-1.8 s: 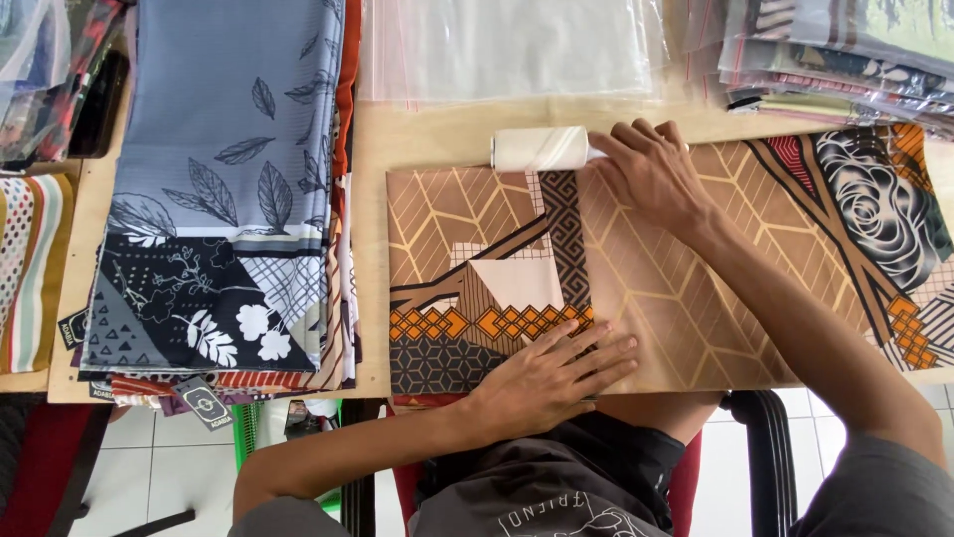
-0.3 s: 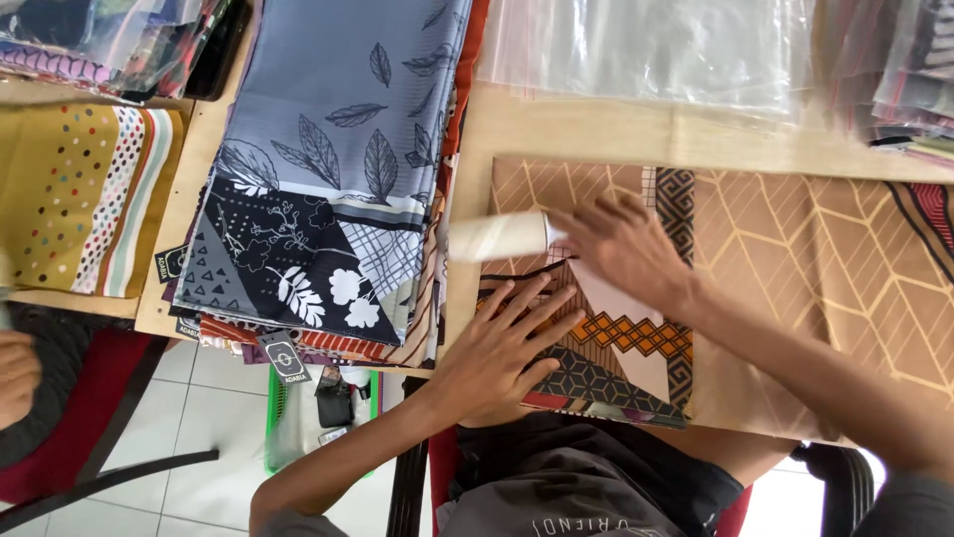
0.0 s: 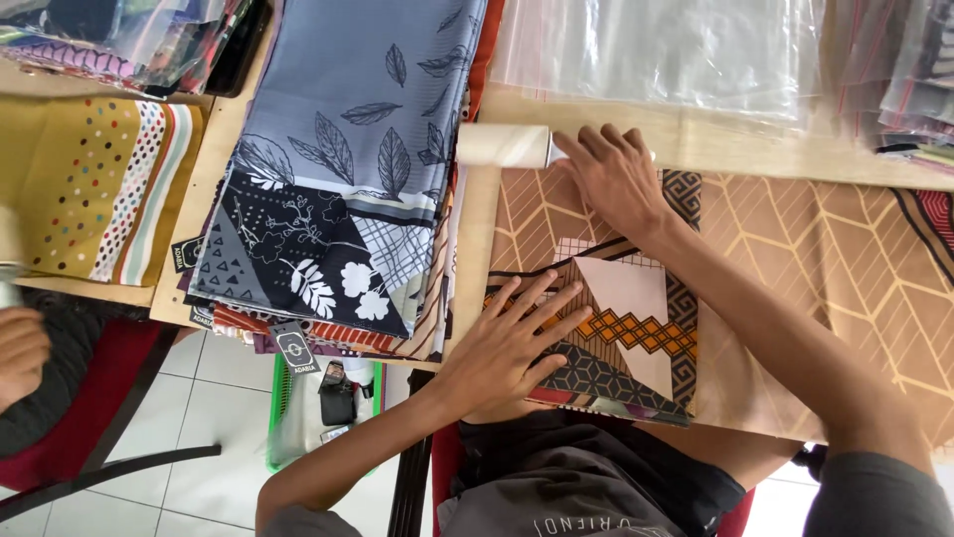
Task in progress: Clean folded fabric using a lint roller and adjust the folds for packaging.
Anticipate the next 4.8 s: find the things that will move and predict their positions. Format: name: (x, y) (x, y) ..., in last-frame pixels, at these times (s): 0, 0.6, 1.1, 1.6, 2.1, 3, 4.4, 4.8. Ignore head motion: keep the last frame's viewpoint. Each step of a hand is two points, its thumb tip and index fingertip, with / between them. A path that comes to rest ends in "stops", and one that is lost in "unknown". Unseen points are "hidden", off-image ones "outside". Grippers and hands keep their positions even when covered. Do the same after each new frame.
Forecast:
white lint roller: (519, 146) (526, 267) (531, 430) (591, 391) (795, 391) (766, 273) outside (854, 397)
left hand: (567, 359)/(595, 310) (565, 183)/(581, 181) (560, 176)/(576, 173) (578, 333)/(579, 287) (646, 397)/(654, 341) (696, 310)/(731, 276) (698, 321)/(728, 236) (696, 322)/(727, 236)
right hand: (560, 157)/(557, 139) (570, 271)/(564, 252) (586, 453)/(583, 424) (586, 449)/(571, 457) (791, 439)/(779, 446) (774, 357)/(763, 336) outside/(948, 508) (863, 481)/(821, 468)

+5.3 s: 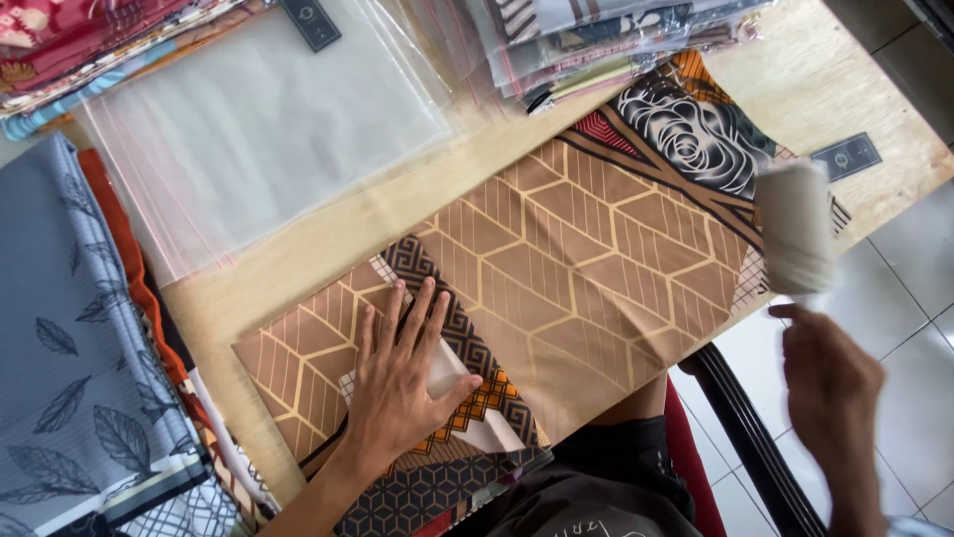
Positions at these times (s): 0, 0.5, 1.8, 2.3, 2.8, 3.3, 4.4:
white lint roller: (797, 242) (602, 226) (485, 253) (626, 161) (640, 203) (578, 329) (740, 289)
left hand: (483, 380)/(446, 294) (487, 381)/(421, 284) (453, 360)/(384, 267) (472, 380)/(413, 285) (501, 403)/(441, 302) (507, 427)/(452, 307) (507, 429)/(450, 309)
right hand: (767, 342)/(762, 321) (629, 297)/(612, 283) (532, 304)/(529, 291) (636, 238)/(647, 222) (652, 268)/(655, 254) (613, 397)/(613, 379) (746, 367)/(760, 354)

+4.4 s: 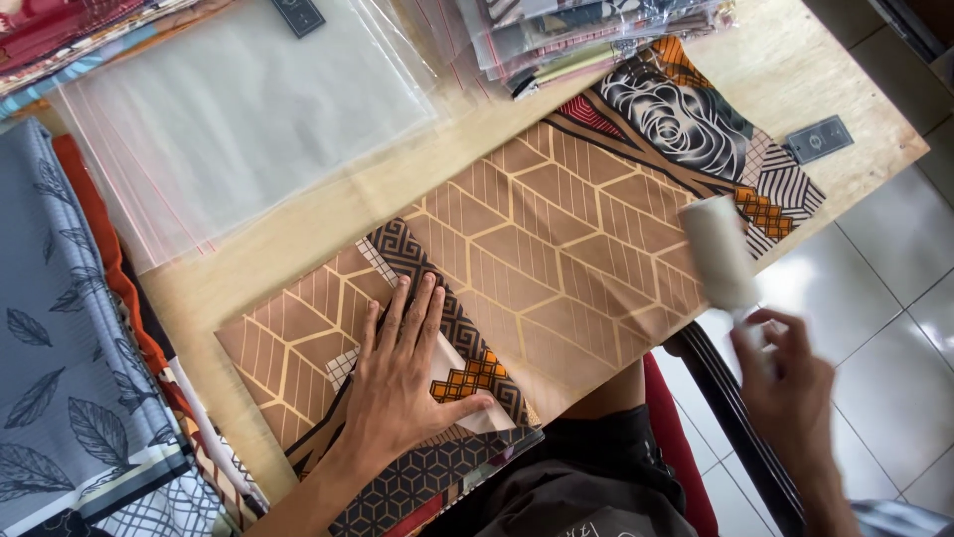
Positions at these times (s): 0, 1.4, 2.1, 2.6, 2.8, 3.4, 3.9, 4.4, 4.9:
white lint roller: (723, 265) (629, 123) (659, 98) (523, 232) (514, 231) (662, 145) (688, 165) (557, 360) (759, 214)
left hand: (499, 406)/(440, 286) (445, 343)/(381, 253) (442, 338)/(377, 248) (444, 341)/(379, 249) (442, 340)/(380, 249) (441, 342)/(380, 249) (442, 341)/(383, 250) stops
right hand: (731, 341)/(744, 327) (632, 194)/(619, 196) (679, 155)/(658, 157) (562, 285)/(548, 274) (552, 283)/(533, 267) (678, 227)/(660, 217) (712, 236)/(695, 217) (630, 408)/(599, 406) (780, 281)/(759, 275)

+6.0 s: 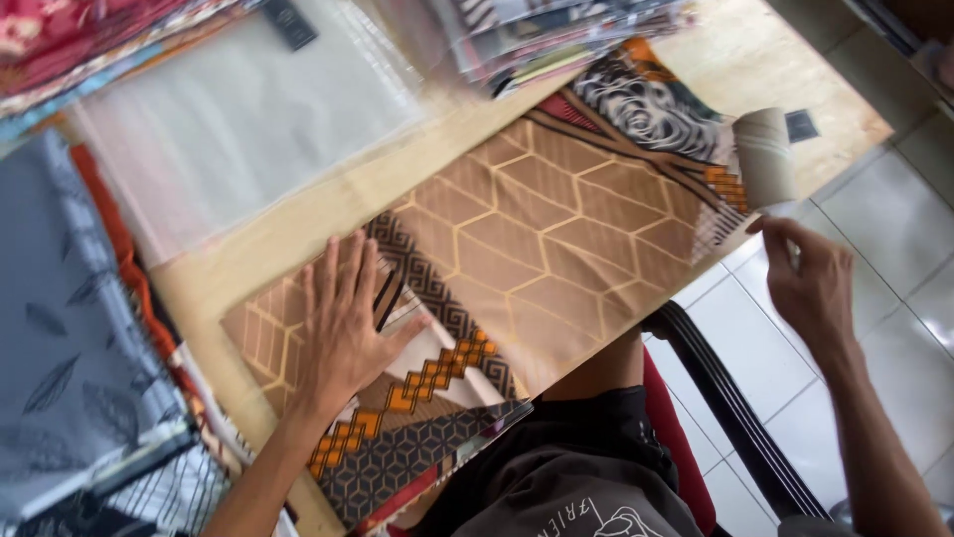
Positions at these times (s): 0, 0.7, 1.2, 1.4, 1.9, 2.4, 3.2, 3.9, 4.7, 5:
white lint roller: (766, 169) (428, 230) (404, 242) (373, 193) (448, 336) (499, 397) (376, 228) (383, 237) (474, 363) (517, 415)
left hand: (426, 321)/(368, 236) (512, 452)/(524, 372) (517, 452)/(530, 377) (512, 450)/(527, 374) (430, 294)/(438, 244) (408, 271)/(413, 222) (531, 437)/(549, 368) (528, 441)/(549, 373) (423, 285)/(423, 236) (428, 289)/(425, 236)
right hand: (769, 240)/(746, 239) (484, 255)/(481, 232) (459, 230)/(431, 209) (422, 189)/(414, 171) (497, 318)/(487, 305) (554, 364)/(528, 350) (427, 213)/(403, 193) (435, 226)/(408, 201) (530, 337)/(493, 319) (560, 384)/(535, 366)

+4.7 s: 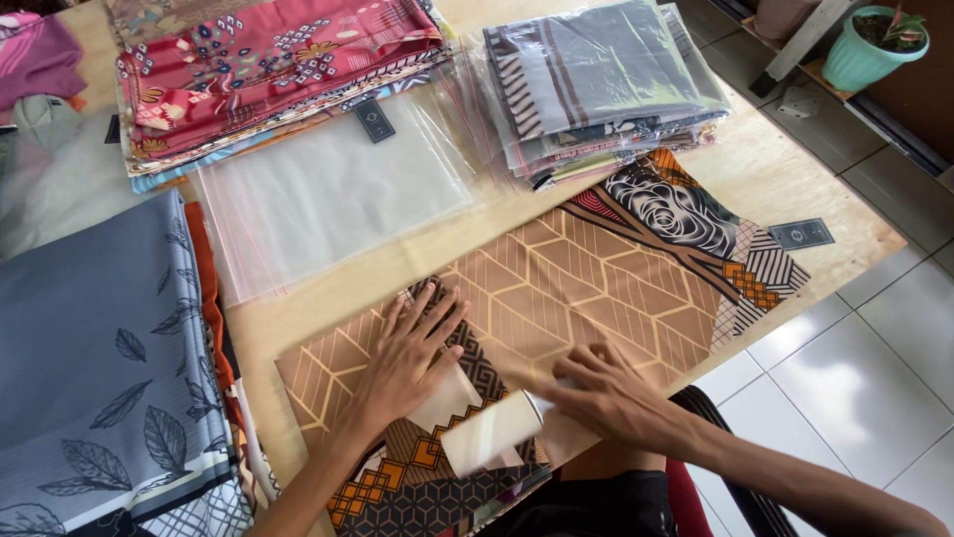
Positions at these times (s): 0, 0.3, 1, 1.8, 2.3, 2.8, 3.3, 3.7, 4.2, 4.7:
white lint roller: (501, 427) (539, 485) (416, 291) (439, 316) (450, 294) (532, 477) (465, 354) (422, 245) (481, 287) (524, 266)
left hand: (460, 348)/(465, 304) (465, 352)/(467, 304) (556, 515)/(581, 441) (555, 513)/(582, 443) (470, 368)/(479, 317) (455, 351)/(460, 304) (543, 502)/(562, 430) (526, 468)/(544, 404) (454, 347)/(419, 289) (455, 348)/(422, 291)
right hand: (556, 407)/(522, 386) (582, 458)/(559, 437) (461, 285)/(446, 266) (484, 307)/(466, 290) (497, 293)/(482, 277) (575, 468)/(553, 437) (512, 341)/(491, 322) (471, 265)/(465, 246) (525, 335)/(505, 337) (554, 326)/(534, 326)

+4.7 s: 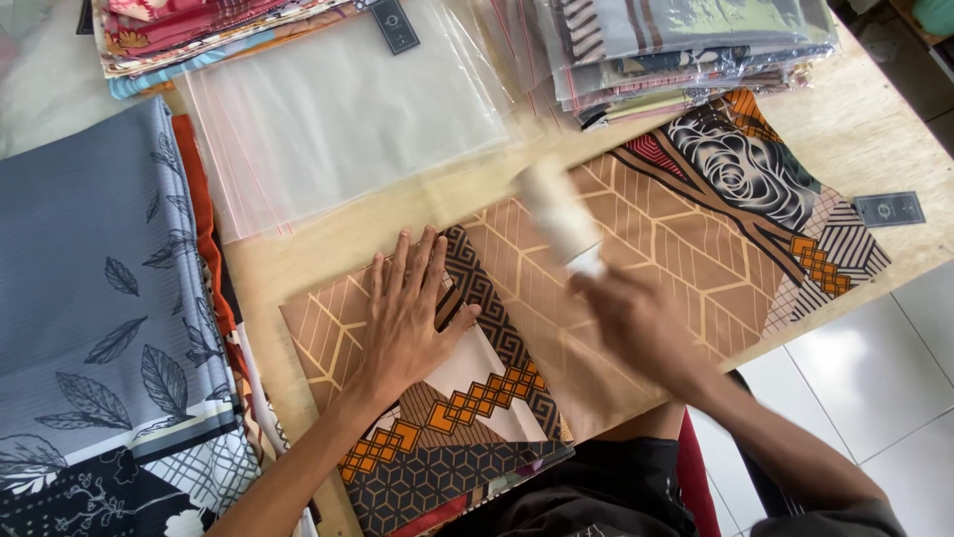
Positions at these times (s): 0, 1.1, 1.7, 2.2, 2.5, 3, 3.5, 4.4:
white lint roller: (565, 222) (687, 266) (650, 350) (706, 319) (618, 350) (811, 294) (584, 276) (499, 221)
left hand: (480, 310)/(445, 242) (489, 320)/(464, 246) (491, 324)/(467, 248) stops
right hand: (592, 294)/(569, 291) (685, 347)/(674, 333) (678, 425)/(651, 421) (718, 409)/(692, 402) (649, 419)/(625, 415) (798, 367)/(780, 362) (620, 344)/(601, 338) (542, 281)/(526, 283)

